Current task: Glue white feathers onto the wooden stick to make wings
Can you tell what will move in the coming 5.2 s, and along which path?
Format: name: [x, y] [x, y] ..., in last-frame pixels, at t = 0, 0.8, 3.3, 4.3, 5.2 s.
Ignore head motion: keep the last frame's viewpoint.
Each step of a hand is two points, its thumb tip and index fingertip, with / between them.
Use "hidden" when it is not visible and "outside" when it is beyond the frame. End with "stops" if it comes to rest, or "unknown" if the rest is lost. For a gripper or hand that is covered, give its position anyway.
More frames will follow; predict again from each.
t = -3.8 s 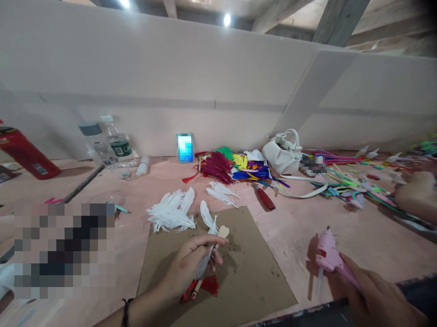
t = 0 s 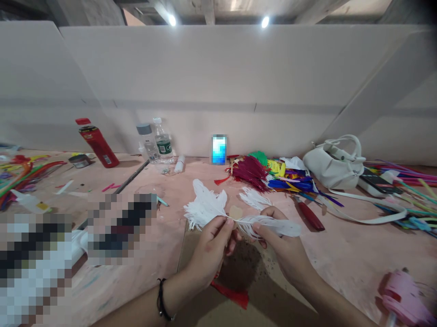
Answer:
wooden stick with red tassel: [225, 245] [228, 255] [234, 267] stops
white feather: [207, 200] [212, 203] [220, 209] [219, 211] [223, 205]
white feather: [274, 225] [283, 238] [290, 250] stops
left hand: [236, 218]/[237, 232] [240, 224]/[243, 242] [249, 235]/[248, 253] [246, 234]/[247, 252] [243, 230]/[248, 255]
right hand: [255, 223]/[263, 229] [251, 224]/[250, 238] [250, 231]/[246, 243] [245, 236]/[248, 250] unknown

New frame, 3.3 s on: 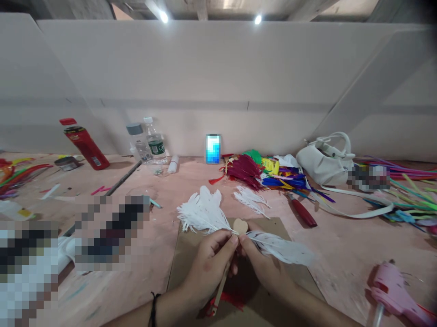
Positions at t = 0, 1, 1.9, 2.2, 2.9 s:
left hand: [241, 236]/[240, 254] [239, 234]/[240, 253] [235, 231]/[241, 256] [237, 230]/[240, 256] [238, 231]/[235, 245]

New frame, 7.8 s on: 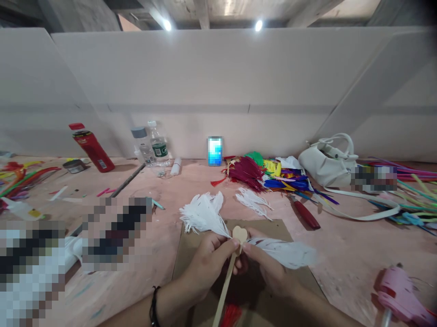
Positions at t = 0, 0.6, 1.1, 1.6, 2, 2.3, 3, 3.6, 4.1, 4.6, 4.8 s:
wooden stick with red tassel: [227, 280] [222, 274] [219, 272] [218, 268] [225, 271] [228, 273] [228, 275] [227, 276] [233, 275] [223, 265] [223, 264]
white feather: [213, 221] [207, 211] [200, 209] [193, 210] [198, 213] [204, 218] [206, 219] [205, 217] [207, 222] [195, 211] [193, 211]
white feather: [286, 253] [276, 243] [263, 232] [260, 226] [259, 223] [265, 231] [268, 233] [269, 236] [258, 229] [249, 222] [252, 219]
left hand: [243, 239]/[244, 256] [239, 235]/[233, 247] [231, 229]/[227, 239] [224, 222]/[224, 237] [233, 224]/[231, 241] [238, 229]/[236, 245] [241, 232]/[240, 252] [239, 233]/[239, 249] [241, 231]/[243, 251] [229, 223]/[227, 237] [228, 222]/[227, 236]
right hand: [241, 240]/[237, 255] [243, 235]/[249, 259] [250, 225]/[255, 248] unknown

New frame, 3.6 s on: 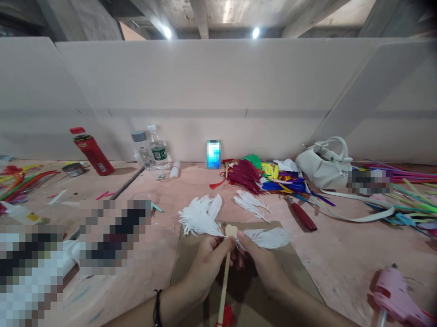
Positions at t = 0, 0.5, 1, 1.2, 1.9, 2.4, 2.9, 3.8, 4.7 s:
wooden stick with red tassel: [225, 278] [231, 276] [221, 267] [221, 266] [220, 277] [219, 276] [216, 274] [208, 269] [225, 250]
white feather: [204, 220] [205, 225] [194, 213] [192, 213] [203, 216] [202, 215] [198, 211] [193, 208] [192, 206]
white feather: [266, 238] [256, 231] [247, 224] [249, 221] [267, 240] [267, 239] [260, 231] [244, 224] [254, 209]
left hand: [238, 235]/[237, 252] [239, 233]/[241, 253] [227, 225]/[226, 239] [226, 224]/[225, 239] [235, 232]/[230, 245] [233, 233]/[229, 243] [227, 229]/[225, 239] [221, 221]/[219, 237] [228, 224]/[226, 227]

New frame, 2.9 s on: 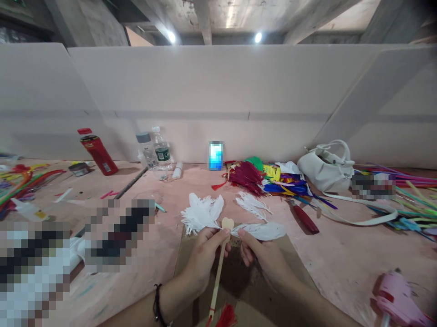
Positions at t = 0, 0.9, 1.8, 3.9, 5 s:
wooden stick with red tassel: [218, 272] [211, 267] [226, 249] [222, 265] [231, 270]
white feather: [201, 211] [196, 208] [195, 205] [195, 217] [210, 225]
white feather: [262, 232] [246, 224] [256, 210] [249, 217] [262, 223]
left hand: [230, 228]/[227, 239] [223, 221]/[221, 237] [230, 224]/[228, 227] [229, 224]/[227, 230] [242, 234]/[241, 250]
right hand: [239, 226]/[248, 258] [265, 213]/[266, 232] [224, 263]/[226, 267] [235, 246]/[232, 250] [239, 233]/[244, 242]

